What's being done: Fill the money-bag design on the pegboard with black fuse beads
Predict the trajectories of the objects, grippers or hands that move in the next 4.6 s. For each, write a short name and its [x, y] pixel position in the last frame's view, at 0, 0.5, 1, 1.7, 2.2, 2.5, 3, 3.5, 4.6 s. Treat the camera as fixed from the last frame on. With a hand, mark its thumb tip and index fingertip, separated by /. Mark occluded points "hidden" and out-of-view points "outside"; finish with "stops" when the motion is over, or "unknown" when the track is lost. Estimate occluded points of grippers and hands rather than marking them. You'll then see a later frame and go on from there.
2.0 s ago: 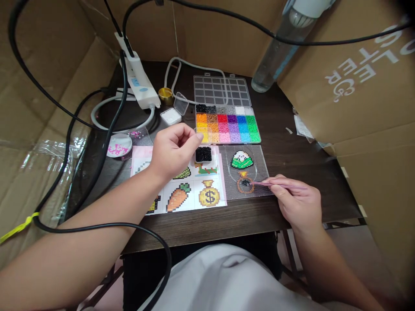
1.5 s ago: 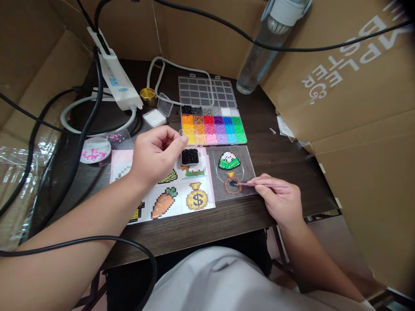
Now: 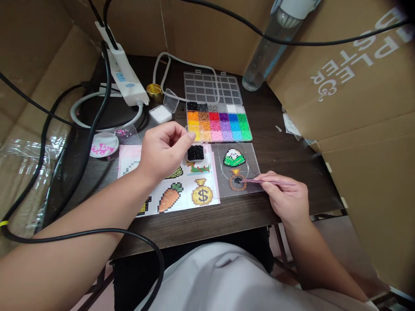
pink tweezers: [271, 182] [272, 181] [315, 119] [223, 138] [219, 144] stops
right hand: [262, 182]/[259, 181] [264, 183]/[263, 180] [307, 120]/[310, 117] [216, 142]/[211, 140] [208, 146]/[204, 147] stops

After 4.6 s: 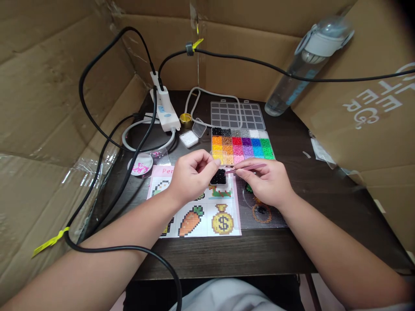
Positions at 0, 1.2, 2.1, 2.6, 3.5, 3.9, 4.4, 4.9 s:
pink tweezers: [246, 168] [262, 164] [314, 219] [311, 220] [310, 220] [308, 220] [307, 220] [303, 219]
black fuse bead: [224, 175] [232, 170] [276, 215] [273, 216] [272, 215] [270, 214] stops
right hand: [236, 170]/[233, 171] [250, 164]/[248, 163] [302, 218]/[301, 215] [300, 218]/[297, 214] [298, 217]/[297, 215] [296, 217]/[293, 216] [291, 217]/[287, 216] [290, 217]/[287, 215]

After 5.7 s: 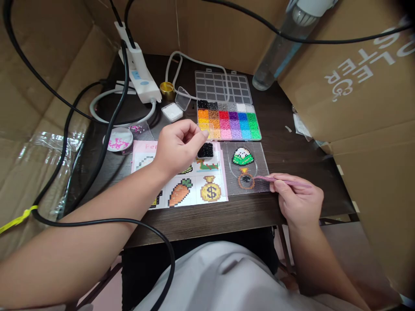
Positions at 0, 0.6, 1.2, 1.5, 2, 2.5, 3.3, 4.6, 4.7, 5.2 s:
pink tweezers: [285, 181] [249, 128] [232, 141] [229, 145] [228, 146] [227, 146] [226, 145] [283, 183] stops
black fuse bead: hidden hidden hidden hidden hidden hidden [205, 153] [252, 183] stops
left hand: [207, 134]/[197, 144] [199, 127]/[192, 142] [199, 127]/[194, 143] [199, 129]/[194, 143] [200, 129]/[194, 145] stops
right hand: [273, 181]/[272, 179] [239, 129]/[235, 129] [221, 143]/[216, 145] [219, 148]/[213, 147] [218, 149]/[213, 148] [217, 149]/[212, 149] [217, 149]/[213, 148] [275, 183]/[272, 182] [273, 184]/[270, 182] [271, 184]/[268, 182]

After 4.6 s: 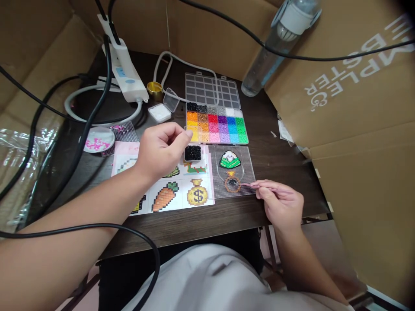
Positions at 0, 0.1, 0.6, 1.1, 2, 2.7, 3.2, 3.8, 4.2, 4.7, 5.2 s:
pink tweezers: [267, 187] [266, 188] [265, 188] [266, 187] [263, 187] [264, 188] [279, 156] [213, 144] stops
right hand: [260, 187]/[257, 186] [258, 188]/[255, 186] [256, 188]/[254, 186] [256, 188]/[254, 187] [254, 187]/[251, 185] [257, 187]/[255, 187] [266, 158]/[264, 153] [203, 148]/[201, 147] [202, 152]/[200, 150] stops

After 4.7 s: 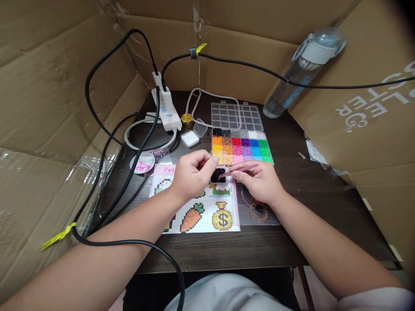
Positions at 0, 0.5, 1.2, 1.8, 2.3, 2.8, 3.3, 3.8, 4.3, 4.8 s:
pink tweezers: [240, 169] [241, 170] [241, 168] [240, 168] [241, 168] [241, 169] [241, 170] [276, 160] [301, 218] [298, 218]
black fuse bead: hidden hidden hidden hidden hidden hidden [219, 178] [242, 166] [265, 215] [263, 215]
right hand: [230, 173]/[228, 171] [230, 174]/[229, 172] [230, 173]/[229, 171] [230, 173]/[229, 172] [231, 172]/[229, 171] [231, 174]/[228, 173] [230, 175]/[228, 173] [264, 161]/[263, 159] [292, 218]/[290, 217] [287, 217]/[283, 216]

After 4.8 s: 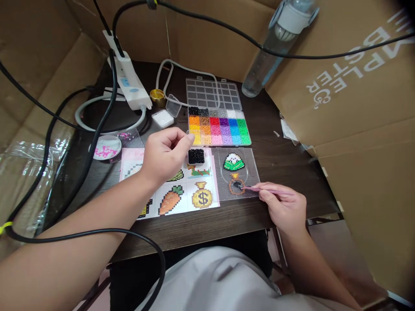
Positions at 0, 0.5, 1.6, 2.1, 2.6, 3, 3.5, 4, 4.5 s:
pink tweezers: [268, 190] [268, 190] [271, 188] [272, 180] [220, 149] [217, 151] [216, 152] [216, 151] [226, 143]
black fuse bead: hidden hidden hidden hidden hidden hidden hidden [195, 159] [200, 149]
right hand: [260, 190]/[256, 190] [260, 190]/[257, 190] [261, 190]/[260, 186] [264, 180]/[263, 177] [209, 150]/[206, 149] [207, 153]/[203, 153] [205, 155]/[203, 154] [205, 154]/[203, 154] [216, 146]/[214, 145]

